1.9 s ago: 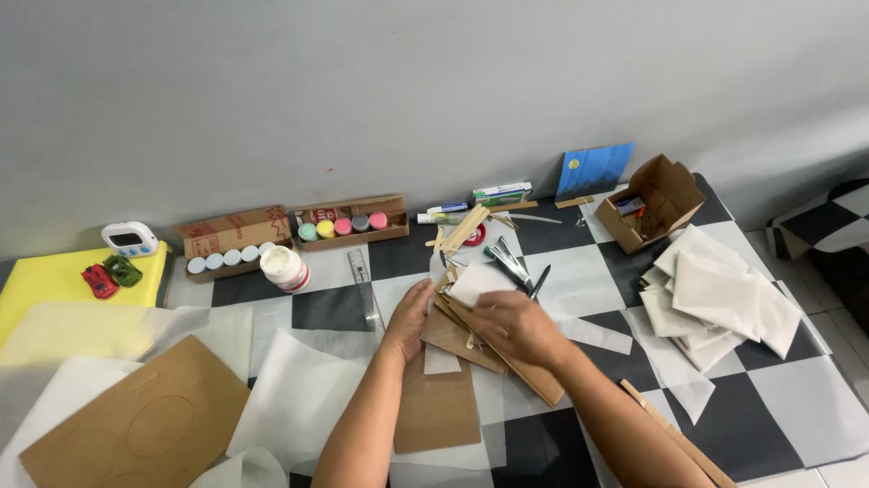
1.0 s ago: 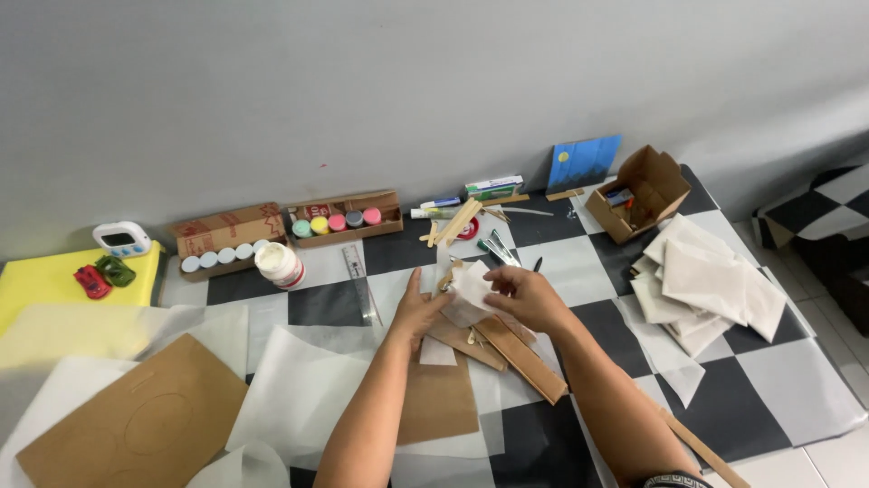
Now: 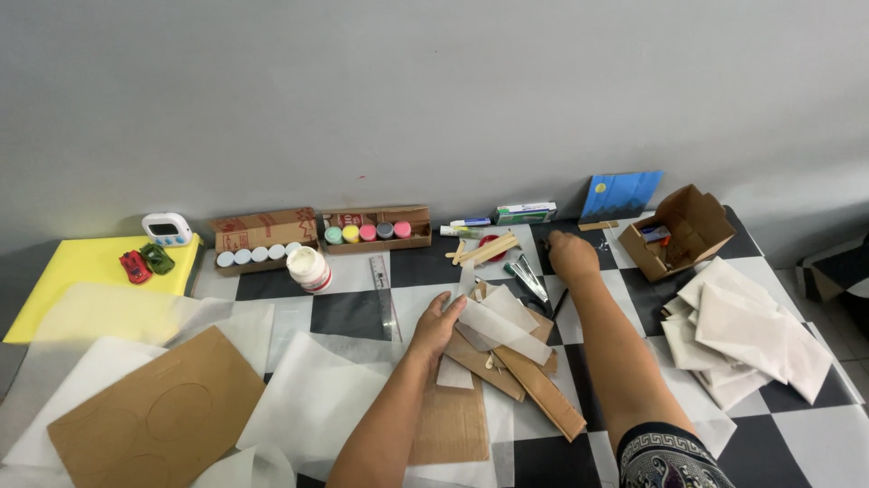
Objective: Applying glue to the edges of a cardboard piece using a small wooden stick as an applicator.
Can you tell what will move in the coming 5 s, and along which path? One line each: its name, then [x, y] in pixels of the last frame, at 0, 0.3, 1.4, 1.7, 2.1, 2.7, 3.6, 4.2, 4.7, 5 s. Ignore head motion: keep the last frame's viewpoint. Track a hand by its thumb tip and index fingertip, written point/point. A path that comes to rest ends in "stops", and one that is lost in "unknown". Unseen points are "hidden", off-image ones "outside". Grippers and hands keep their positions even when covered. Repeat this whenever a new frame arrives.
bunch of cardboard and paper scraps: [502, 344] [507, 353] [582, 325] [602, 277] [596, 275] [599, 267] [603, 264] stops
wide white paper strip: [505, 331] [505, 331] [585, 324] [592, 273] hidden hidden hidden hidden hidden hidden
thin paper and cardboard offcuts: [550, 244] [484, 291] hidden hidden hidden hidden hidden hidden hidden hidden
left hand: [463, 294]/[444, 293] [463, 291]/[448, 292] [545, 288]/[518, 271] [577, 271]/[542, 256] [490, 293]/[479, 275] [468, 345]/[459, 321] [547, 383]/[544, 350] [532, 377]/[528, 346] [472, 358]/[461, 329] [433, 372]/[411, 327]
right hand: [558, 246]/[559, 248] [493, 302]/[493, 297] [593, 312]/[618, 288] [605, 266]/[641, 237] [548, 292]/[565, 265] [551, 282]/[548, 269] [608, 282]/[613, 284] [654, 266]/[655, 256] [509, 317]/[513, 286] [532, 309]/[535, 295]

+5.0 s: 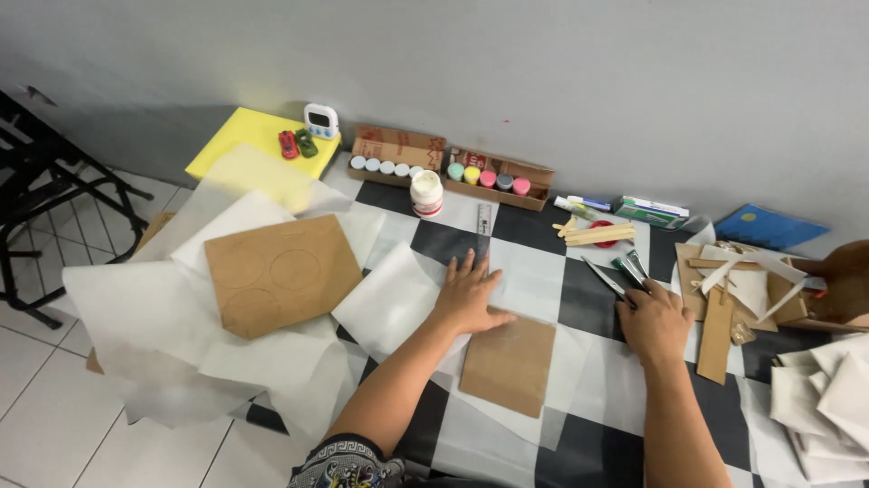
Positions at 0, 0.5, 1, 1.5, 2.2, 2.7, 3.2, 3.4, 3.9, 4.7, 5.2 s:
square cardboard piece: [508, 362] [508, 362] [521, 351] [576, 346] [550, 327] [562, 334] [498, 327] [507, 342] [517, 352] [486, 297] [517, 312]
long translucent white sheet: [405, 309] [405, 309] [408, 313] [471, 334] [449, 351] [406, 323] [395, 320] [407, 327] [406, 329] [400, 273] [406, 274]
clear plastic ruler: [483, 237] [483, 237] [483, 237] [483, 237] [483, 237] [483, 237] [483, 237] [483, 237] [442, 258] [620, 306] [633, 329]
left hand: [509, 319]/[499, 274] [518, 319]/[508, 279] [514, 310]/[504, 280] [443, 284]/[446, 284] [489, 392]/[475, 339] [358, 273]/[311, 251] [494, 364]/[479, 314] [499, 380]/[485, 327] [491, 382]/[492, 331] [482, 327]/[472, 272] [509, 359]/[517, 278]
right hand: [618, 305]/[626, 294] [519, 306]/[521, 288] [522, 302]/[538, 285] [595, 287]/[611, 321] [586, 317]/[600, 306] [622, 330]/[636, 318] [538, 369]/[551, 339] [560, 329]/[571, 316] [459, 282]/[474, 255] [650, 339]/[656, 319] [545, 345]/[567, 307]

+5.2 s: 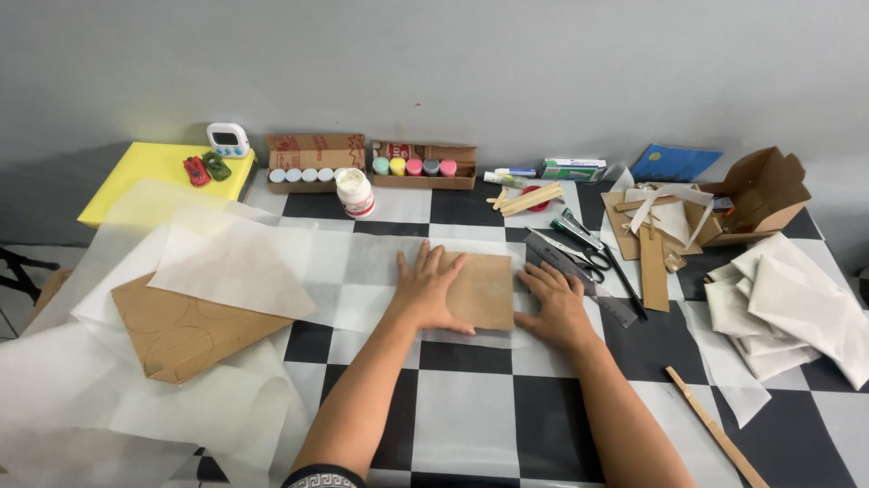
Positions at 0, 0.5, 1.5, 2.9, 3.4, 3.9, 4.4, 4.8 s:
square cardboard piece: [474, 291] [477, 286] [470, 280] [475, 279] [475, 279] [480, 281] [484, 314] [519, 361]
left hand: [473, 337]/[465, 256] [470, 310]/[463, 270] [464, 304]/[452, 264] [409, 273]/[401, 265] [416, 273]/[407, 264] [418, 273]/[410, 264] [426, 275]/[412, 267] [426, 273]/[411, 267]
right hand: [507, 316]/[520, 275] [523, 309]/[520, 281] [516, 300]/[520, 276] [523, 302]/[527, 279] [530, 302]/[533, 283] [520, 291]/[530, 281] [520, 324]/[527, 286] [525, 303]/[536, 280]

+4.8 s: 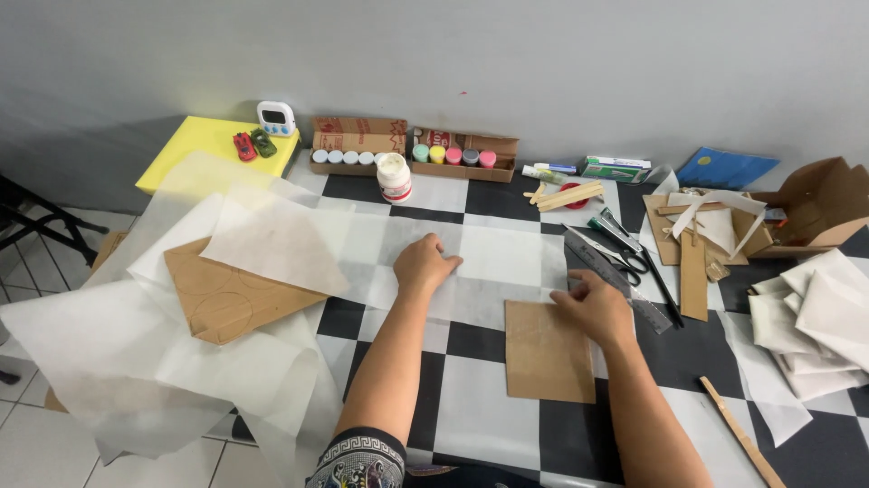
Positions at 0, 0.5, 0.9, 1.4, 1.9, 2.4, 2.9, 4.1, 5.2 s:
square cardboard piece: [549, 351] [527, 377] [527, 377] [527, 377] [527, 377] [527, 377] [527, 377] [548, 331] [510, 276]
left hand: [457, 261]/[441, 254] [455, 257]/[441, 253] [467, 248]/[456, 251] [440, 241]/[438, 233] [422, 246]/[421, 234] [471, 234]/[504, 226] [498, 293]/[475, 251] [487, 311]/[475, 262] [499, 319]/[490, 255]
right hand: [554, 299]/[567, 277] [548, 301]/[568, 289] [548, 265]/[553, 265] [460, 276]/[463, 271] [476, 266]/[486, 255] [609, 238]/[587, 243] [529, 343]/[541, 313] [533, 284]/[535, 280] [544, 316]/[559, 309]

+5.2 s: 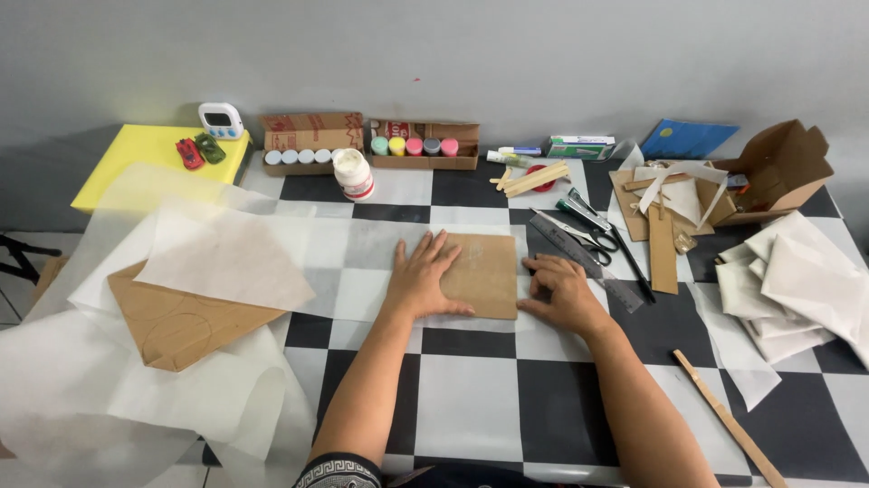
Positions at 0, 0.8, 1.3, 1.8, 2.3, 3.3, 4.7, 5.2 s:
small wooden stick cross: [501, 180] [501, 180] [501, 180] [501, 180] [501, 180] [501, 180] [501, 180] [495, 163]
left hand: [474, 315]/[460, 248] [475, 313]/[464, 249] [475, 311]/[464, 249] [475, 310]/[465, 249] [490, 304]/[492, 267] [514, 301]/[507, 269] [508, 296]/[509, 269] [509, 294]/[510, 271]
right hand: [519, 306]/[534, 297] [522, 306]/[536, 298] [539, 274]/[545, 263] [506, 303]/[518, 303] [493, 312]/[511, 299] [523, 292]/[536, 298] [503, 204]/[508, 194] [509, 165]/[506, 165]

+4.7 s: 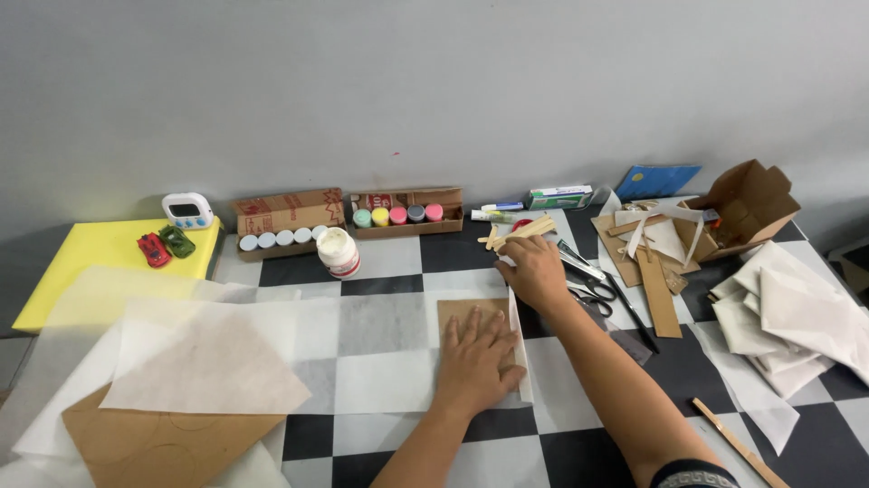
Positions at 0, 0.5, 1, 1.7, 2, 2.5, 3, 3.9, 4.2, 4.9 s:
small wooden stick cross: [490, 240] [487, 227] [440, 299] [436, 292] [451, 291] [499, 236] [477, 211] stops
bunch of wooden popsicle sticks: [527, 230] [527, 230] [527, 230] [527, 230] [527, 230] [529, 231] [526, 220] [460, 321] [480, 316] [534, 256]
left hand: [523, 367]/[517, 334] [524, 365]/[518, 337] [442, 309]/[462, 316] [449, 306]/[467, 316] [467, 311]/[476, 309] [480, 321]/[474, 303] [476, 318]/[469, 300] [453, 303]/[456, 308] [465, 308]/[466, 310] [459, 309]/[449, 303]
right hand: [497, 263]/[501, 253] [500, 225]/[496, 225] [446, 318]/[444, 315] [460, 301]/[457, 294] [466, 297]/[460, 295] [530, 260]/[511, 248] [529, 219]/[516, 227] [454, 304]/[452, 304] [462, 299]/[459, 304] [561, 226]/[548, 230]

